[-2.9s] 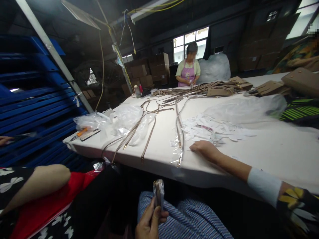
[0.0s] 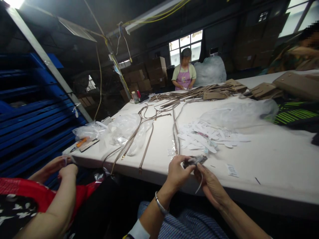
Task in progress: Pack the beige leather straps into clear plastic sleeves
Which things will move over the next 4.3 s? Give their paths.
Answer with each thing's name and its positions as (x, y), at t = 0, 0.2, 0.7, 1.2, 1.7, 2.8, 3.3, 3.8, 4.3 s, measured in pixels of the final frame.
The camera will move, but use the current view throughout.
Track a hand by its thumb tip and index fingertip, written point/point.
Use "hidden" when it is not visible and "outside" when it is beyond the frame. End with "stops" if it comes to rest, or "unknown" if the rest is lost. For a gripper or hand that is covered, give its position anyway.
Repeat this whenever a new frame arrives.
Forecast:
white paper strip: (200, 183) (203, 189) (203, 180) (196, 170) (194, 164) (192, 164) (192, 161) (193, 166) (191, 165)
left hand: (193, 165)/(192, 160) (192, 168)/(191, 163) (194, 173)/(195, 166) (193, 171)/(194, 167) (190, 165)/(192, 162) (189, 163)/(193, 165) (192, 164)/(191, 158) (188, 157)/(183, 155) (190, 161)/(187, 159)
right hand: (198, 163)/(194, 160) (195, 167)/(192, 164) (206, 184)/(204, 179) (202, 171)/(196, 170) (197, 164)/(197, 169) (194, 166)/(193, 170) (195, 167)/(196, 163) (201, 174)/(199, 177) (197, 173)/(192, 169)

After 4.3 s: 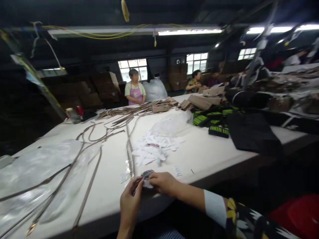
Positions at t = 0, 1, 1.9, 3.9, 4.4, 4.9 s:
long beige strap in clear sleeve: (129, 151) (129, 151) (131, 159) (90, 221) hidden hidden
long beige strap with gold clasp: (133, 158) (133, 171) (136, 170) (136, 170) (136, 170) hidden
left hand: (145, 180)/(143, 177) (136, 190)/(131, 180) (137, 160)/(134, 164) unknown
right hand: (154, 188)/(149, 186) (150, 196)/(147, 193) (158, 168)/(156, 164) (113, 138)/(112, 137) outside unknown

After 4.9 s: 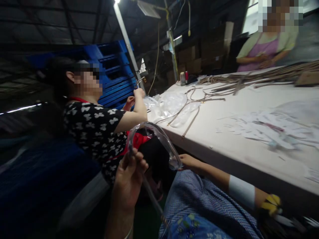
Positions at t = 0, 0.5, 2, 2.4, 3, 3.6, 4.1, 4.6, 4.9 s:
long beige strap in clear sleeve: (149, 127) (154, 154) (168, 152) (171, 154) (171, 149) (170, 150) (166, 153) stops
left hand: (135, 148)/(136, 146) (146, 138)/(147, 136) (165, 147)/(169, 144) (173, 150)/(177, 152) (172, 152)/(175, 149) (168, 173)/(168, 168) (165, 156)/(167, 155) (168, 158)/(168, 160) (169, 158)/(166, 157)

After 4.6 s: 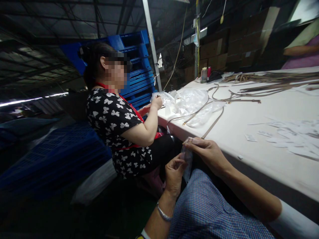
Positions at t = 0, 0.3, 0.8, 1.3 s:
long beige strap in clear sleeve: (187, 157) (186, 156) (190, 165) (188, 181)
left hand: (187, 162)/(185, 163) (187, 162)/(182, 160) (176, 161)/(179, 158) (172, 163)/(179, 160)
right hand: (186, 145)/(184, 147) (187, 146)/(185, 147) (204, 160)/(191, 147) (191, 178)/(186, 186)

